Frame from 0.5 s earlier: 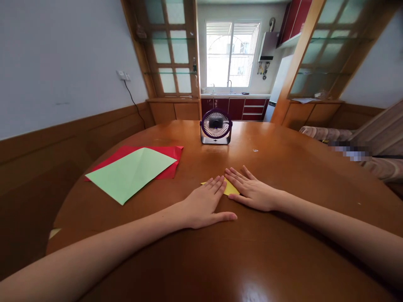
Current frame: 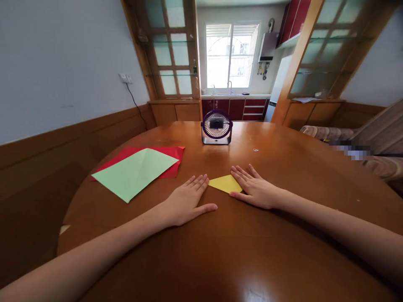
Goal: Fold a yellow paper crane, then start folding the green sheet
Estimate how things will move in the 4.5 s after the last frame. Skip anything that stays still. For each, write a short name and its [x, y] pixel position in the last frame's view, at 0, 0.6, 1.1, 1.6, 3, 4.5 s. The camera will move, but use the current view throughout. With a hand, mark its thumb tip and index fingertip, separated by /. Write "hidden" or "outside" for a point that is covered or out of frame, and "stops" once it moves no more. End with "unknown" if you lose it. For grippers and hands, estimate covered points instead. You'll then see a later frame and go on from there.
folded yellow paper: [228, 185] [229, 184] [229, 184] [225, 185] [221, 184] [220, 187]
left hand: [216, 208]/[209, 180] [224, 215]/[224, 185] [225, 210]/[223, 186] [220, 194]/[221, 184] [220, 189]/[212, 196] [211, 183]/[206, 187]
right hand: [231, 196]/[229, 171] [230, 196]/[229, 172] [233, 196]/[229, 169] [236, 206]/[224, 182] [235, 181]/[227, 181] [227, 180]/[229, 184]

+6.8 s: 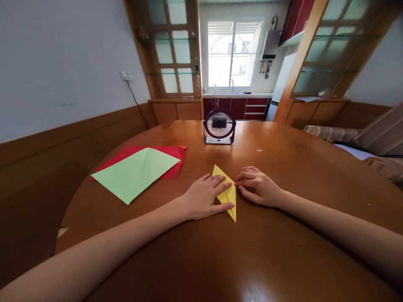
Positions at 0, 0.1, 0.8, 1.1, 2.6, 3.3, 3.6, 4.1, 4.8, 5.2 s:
folded yellow paper: [226, 192] [226, 192] [224, 189] [224, 188] [227, 192] [226, 193] [226, 192] [225, 191] [226, 191] [231, 178]
left hand: [233, 207]/[233, 184] [234, 206]/[234, 185] [215, 201]/[221, 186] [214, 200]/[220, 175] [225, 188]/[226, 174] [226, 185]/[223, 168] [225, 182]/[222, 164] [218, 186]/[214, 160] [214, 193]/[220, 188] [219, 179]/[218, 179]
right hand: [240, 189]/[233, 189] [241, 188]/[233, 188] [243, 189]/[233, 187] [242, 189]/[232, 187] [241, 192]/[229, 191] [242, 192]/[229, 190] [241, 192]/[229, 190] [243, 193]/[229, 188] [241, 191]/[233, 188] [257, 176]/[237, 172]

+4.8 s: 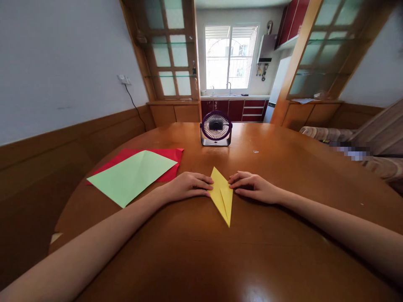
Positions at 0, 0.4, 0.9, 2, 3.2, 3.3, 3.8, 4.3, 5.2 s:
folded yellow paper: [222, 193] [226, 180] [223, 180] [225, 189] [226, 189] [226, 188] [222, 180] [228, 196] [227, 193]
left hand: [210, 195]/[215, 190] [214, 182]/[214, 181] [212, 173]/[208, 178] [233, 212]/[228, 181] [226, 207]/[230, 187] [223, 200]/[227, 192] [216, 189]/[220, 185] [218, 203]/[223, 195] [217, 188]/[217, 184]
right hand: [237, 193]/[228, 190] [250, 179]/[231, 175] [243, 172]/[240, 176] [236, 181]/[231, 179] [245, 184]/[241, 185] [245, 185]/[239, 183] [245, 194]/[241, 196] [240, 193]/[230, 187] [237, 188]/[238, 191]

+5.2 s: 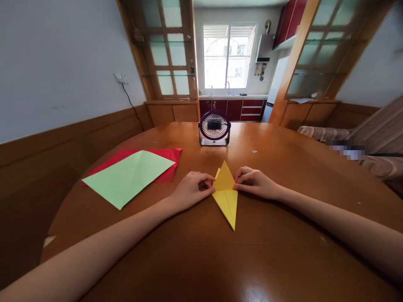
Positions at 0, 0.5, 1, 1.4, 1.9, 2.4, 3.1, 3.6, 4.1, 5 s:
left hand: [215, 189]/[215, 184] [213, 187]/[214, 176] [224, 200]/[227, 183] [227, 206]/[231, 185] [227, 208]/[230, 186] [229, 212]/[229, 187] [207, 191]/[221, 187] [220, 211]/[230, 190] [221, 210]/[230, 189] [211, 192]/[221, 188]
right hand: [235, 188]/[236, 191] [234, 186]/[238, 186] [234, 188]/[226, 187] [234, 189]/[226, 188] [236, 193]/[229, 193] [238, 197]/[227, 194] [240, 198]/[229, 193] [242, 196]/[231, 193] [245, 194]/[235, 192] [243, 199]/[232, 194]

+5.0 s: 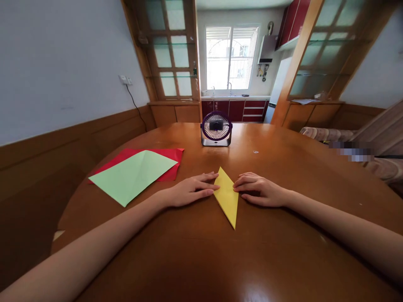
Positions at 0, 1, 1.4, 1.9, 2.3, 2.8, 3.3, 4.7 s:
folded yellow paper: [227, 195] [228, 196] [226, 195] [215, 203] [216, 189] [213, 182] [217, 185] [218, 185]
left hand: [212, 191]/[222, 187] [224, 197]/[229, 187] [222, 188]/[220, 177] [219, 185]/[220, 167] [210, 173]/[204, 158] [200, 170]/[199, 152] [215, 191]/[217, 176] [223, 211]/[230, 184]
right hand: [244, 198]/[233, 193] [239, 187]/[233, 187] [236, 186]/[235, 186] [229, 189]/[227, 190] [226, 179]/[224, 182] [219, 177]/[217, 168] [221, 178]/[212, 173] [242, 179]/[235, 181]

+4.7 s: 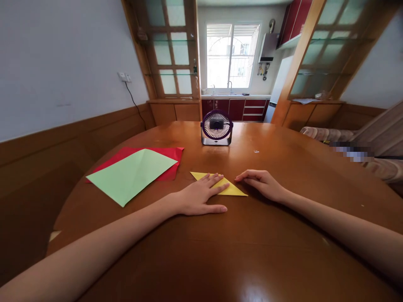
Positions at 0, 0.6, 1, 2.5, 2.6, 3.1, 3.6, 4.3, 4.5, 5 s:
left hand: [224, 213]/[231, 185] [236, 224]/[241, 195] [236, 216]/[233, 180] [230, 205]/[221, 180] [231, 207]/[221, 180] [223, 205]/[220, 180] [223, 206]/[218, 180] [223, 206]/[220, 180] [223, 205]/[218, 180] [219, 195]/[222, 191]
right hand: [243, 179]/[236, 181] [243, 180]/[235, 182] [242, 189]/[229, 183] [229, 191]/[221, 178] [224, 197]/[219, 178] [224, 204]/[220, 180] [227, 209]/[219, 180] [232, 215]/[218, 194] [233, 216]/[218, 194] [234, 196]/[228, 194]

